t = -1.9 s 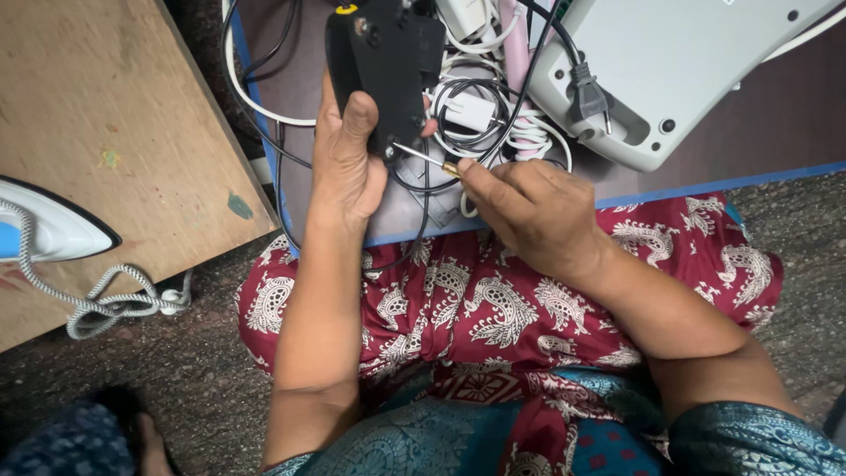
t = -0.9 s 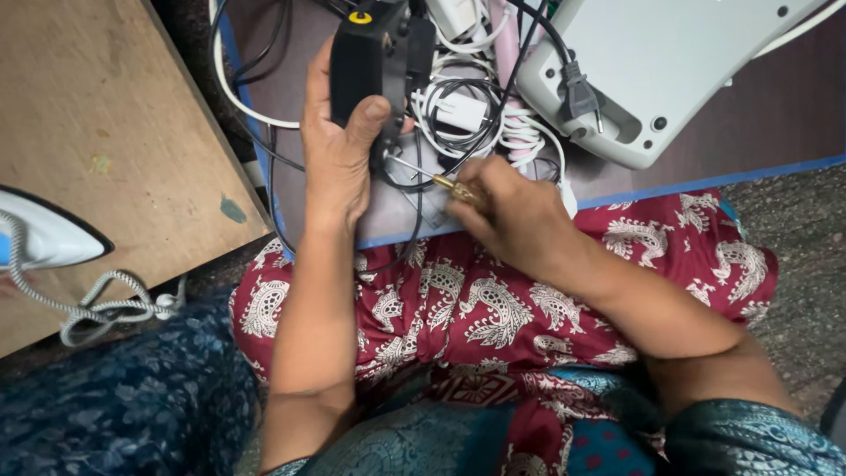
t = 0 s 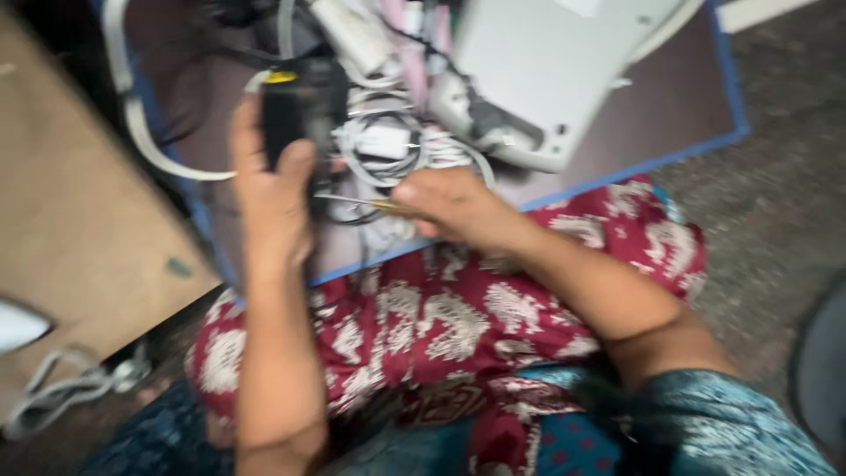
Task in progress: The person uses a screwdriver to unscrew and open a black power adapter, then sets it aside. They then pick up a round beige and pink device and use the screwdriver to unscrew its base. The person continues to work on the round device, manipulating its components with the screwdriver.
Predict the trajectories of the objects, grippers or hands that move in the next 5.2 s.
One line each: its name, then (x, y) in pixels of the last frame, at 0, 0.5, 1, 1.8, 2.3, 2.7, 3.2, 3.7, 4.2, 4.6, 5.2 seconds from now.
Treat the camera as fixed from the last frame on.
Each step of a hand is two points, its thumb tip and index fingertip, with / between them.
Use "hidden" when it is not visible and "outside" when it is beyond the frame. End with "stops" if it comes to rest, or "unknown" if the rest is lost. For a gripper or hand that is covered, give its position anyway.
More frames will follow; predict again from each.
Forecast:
black power adapter with yellow ring: (293, 126) (329, 152) (329, 152) (334, 142) (328, 134) (321, 148) (321, 158) (325, 160) (324, 160) (326, 159) (293, 138)
screwdriver with amber handle: (381, 204) (406, 140) (409, 140) (429, 157) (427, 162) (426, 151) (428, 138) (423, 145) (430, 155) (427, 153) (400, 193)
left hand: (304, 144)/(259, 90) (299, 143)/(329, 112) (321, 148)/(323, 108) (347, 156)/(322, 91) (348, 159)/(312, 90) (324, 169)/(309, 105) (276, 148)/(318, 114) (305, 165)/(327, 119) (336, 181)/(315, 115) (337, 185)/(320, 117) (238, 150)/(302, 123)
right hand: (397, 194)/(393, 220) (426, 161)/(419, 130) (441, 154)/(414, 140) (457, 156)/(433, 169) (443, 176)/(424, 180) (448, 142)/(429, 164) (441, 161)/(436, 122) (450, 164)/(433, 139) (443, 172)/(455, 151) (428, 187)/(438, 147) (422, 216)/(403, 183)

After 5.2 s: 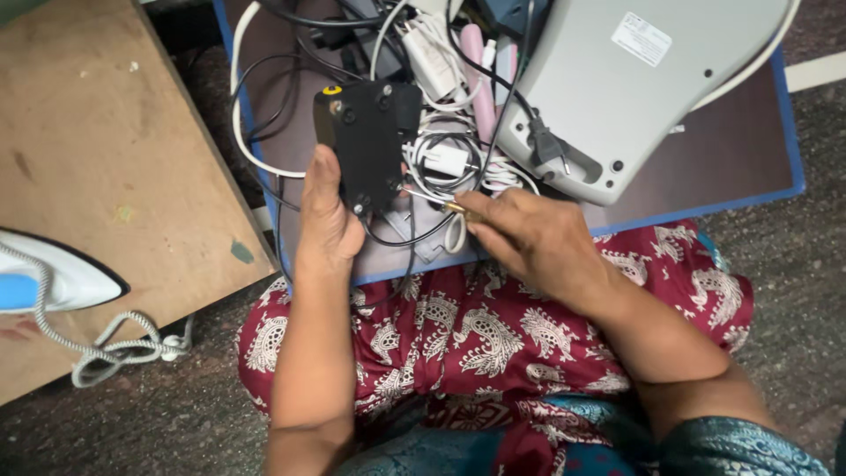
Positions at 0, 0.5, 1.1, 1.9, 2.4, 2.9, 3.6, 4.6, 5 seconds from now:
black power adapter with yellow ring: (364, 143) (367, 144) (365, 139) (376, 139) (374, 140) (369, 141) (392, 164) stops
screwdriver with amber handle: (455, 206) (450, 206) (433, 230) (433, 223) (442, 226) (447, 222) (490, 158) (486, 168) (488, 161)
left hand: (316, 147)/(372, 130) (332, 155)/(362, 108) (325, 147)/(352, 108) (338, 145)/(368, 106) (372, 159)/(362, 110) (336, 138)/(356, 107) (351, 147)/(393, 143) (388, 170)/(386, 124) (388, 172)/(386, 122)
right hand: (472, 231)/(460, 197) (477, 228)/(456, 203) (452, 252)/(454, 226) (443, 243)/(446, 218) (450, 243)/(450, 219) (459, 241)/(461, 216) (505, 177)/(507, 151) (492, 191)/(512, 170) (497, 181)/(506, 152)

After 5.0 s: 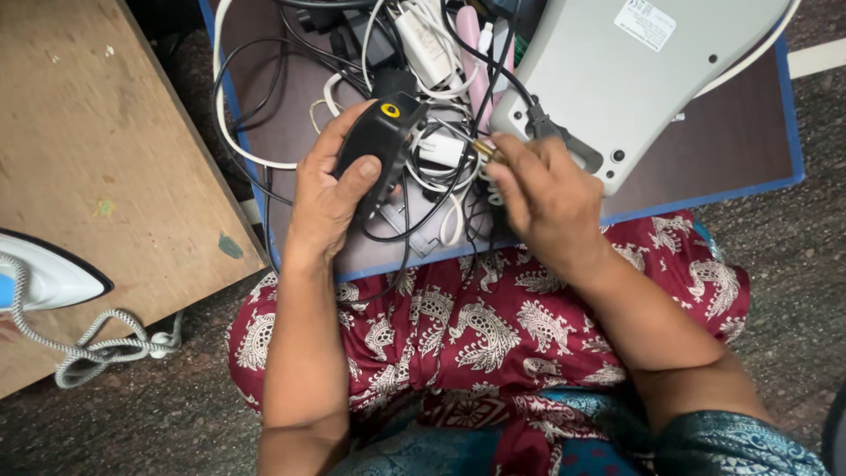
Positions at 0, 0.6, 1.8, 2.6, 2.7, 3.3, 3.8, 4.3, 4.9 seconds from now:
black power adapter with yellow ring: (378, 149) (384, 158) (282, 138) (355, 167) (356, 165) (354, 160) (326, 74) (357, 79) (351, 91)
screwdriver with amber handle: (482, 148) (479, 177) (403, 231) (429, 190) (432, 184) (458, 178) (418, 173) (397, 172) (407, 177)
left hand: (377, 160)/(375, 107) (381, 172)/(383, 117) (226, 175)/(295, 135) (297, 189)/(344, 146) (302, 189)/(344, 149) (338, 186)/(341, 131) (278, 92)/(334, 79) (322, 105)/(355, 68) (340, 109)/(345, 68)
right hand: (492, 169)/(500, 139) (495, 174)/(480, 191) (430, 248)/(414, 226) (457, 205)/(445, 185) (461, 204)/(446, 182) (462, 194)/(483, 165) (437, 203)/(424, 164) (424, 194)/(397, 169) (435, 199)/(409, 176)

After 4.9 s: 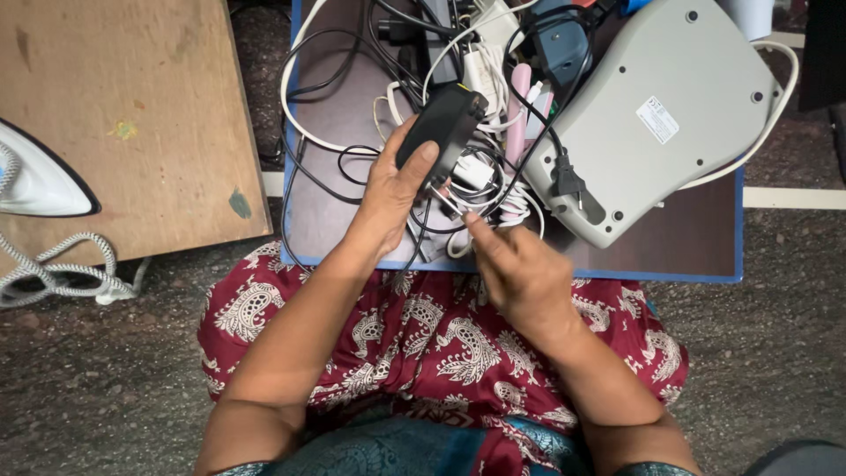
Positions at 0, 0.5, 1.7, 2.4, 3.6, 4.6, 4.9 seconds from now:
black power adapter with yellow ring: (440, 135) (436, 129) (427, 124) (438, 140) (431, 148) (429, 152) (433, 163)
screwdriver with amber handle: (467, 217) (469, 225) (468, 207) (482, 217) (514, 173) (527, 190) (508, 193)
left hand: (435, 146)/(434, 116) (438, 152)/(425, 108) (396, 126)/(417, 117) (412, 146)/(429, 120) (398, 135)/(423, 140) (414, 153)/(425, 126) (426, 163)/(432, 134)
right hand: (482, 241)/(474, 216) (476, 232)/(478, 223) (474, 231)/(477, 207) (495, 209)/(470, 220) (526, 207)/(523, 171) (520, 212)/(536, 188) (507, 212)/(521, 192)

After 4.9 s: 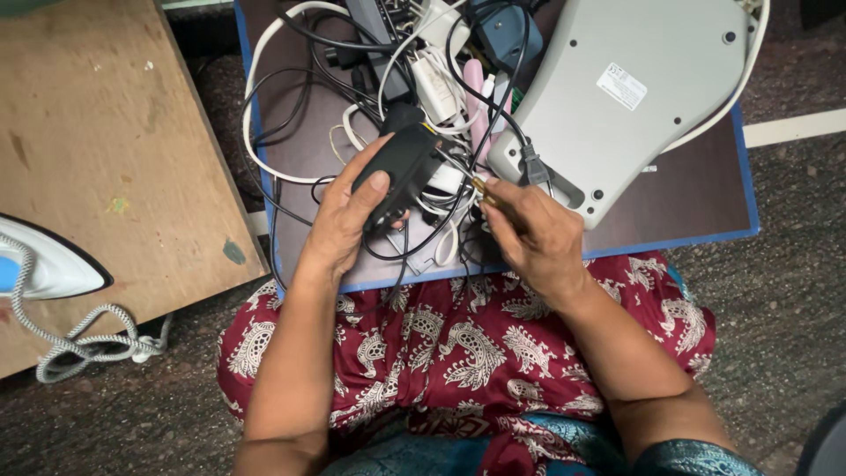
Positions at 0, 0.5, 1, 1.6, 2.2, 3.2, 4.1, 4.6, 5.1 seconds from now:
black power adapter with yellow ring: (398, 172) (399, 174) (395, 169) (405, 169) (384, 144) (385, 142) (385, 150) (364, 139) (365, 140)
screwdriver with amber handle: (480, 185) (485, 182) (484, 187) (487, 207) (442, 218) (430, 219) (437, 240) (434, 210) (436, 210)
left hand: (384, 176)/(395, 140) (381, 176)/(396, 146) (398, 187)/(384, 135) (406, 202)/(395, 138) (349, 151)/(378, 129) (360, 155)/(380, 128) (384, 175)/(368, 122) (324, 149)/(362, 144) (326, 150)/(364, 146)
right hand: (485, 204)/(492, 182) (490, 199)/(498, 185) (497, 208)/(503, 187) (486, 218)/(469, 212) (458, 242)/(446, 208) (463, 235)/(434, 212) (444, 239)/(434, 250) (446, 226)/(451, 203) (449, 226)/(450, 203)

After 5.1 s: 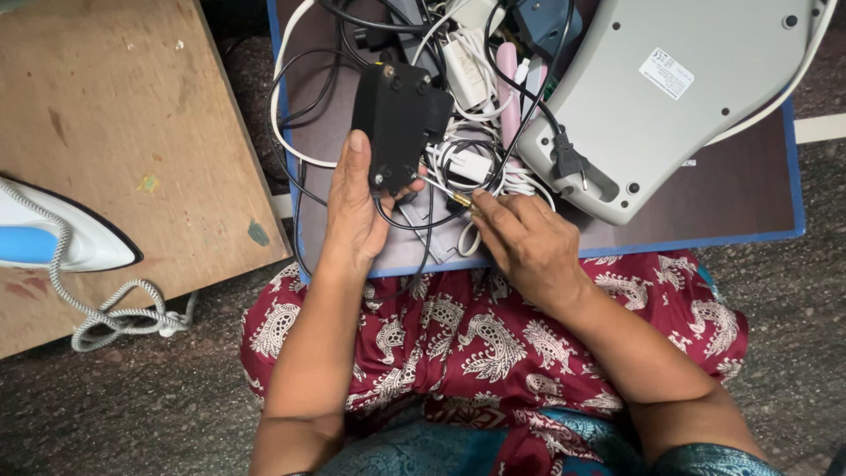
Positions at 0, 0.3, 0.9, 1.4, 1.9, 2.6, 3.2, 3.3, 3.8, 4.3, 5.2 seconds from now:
black power adapter with yellow ring: (393, 126) (392, 125) (406, 134) (392, 167) (403, 189) (402, 186) (396, 194) (396, 196) (394, 194) (396, 202) (401, 203)
screwdriver with amber handle: (463, 200) (462, 201) (461, 206) (558, 205) (513, 206) (512, 209) (501, 207) (499, 207) (504, 205) (502, 197) (514, 205)
left hand: (353, 136)/(392, 132) (350, 134)/(389, 132) (390, 152)/(385, 103) (364, 190)/(378, 152) (356, 196)/(403, 186) (354, 194)/(398, 182) (369, 206)/(383, 172) (366, 208)/(383, 176) (354, 203)/(380, 182) (391, 214)/(380, 167) (394, 218)/(385, 170)
right hand: (475, 217)/(477, 193) (475, 215)/(478, 190) (467, 223)/(477, 187) (549, 216)/(539, 184) (526, 222)/(530, 207) (524, 222)/(528, 212) (527, 214)/(513, 206) (528, 217)/(508, 207) (517, 216)/(517, 206) (515, 207)/(513, 186) (521, 206)/(500, 224)

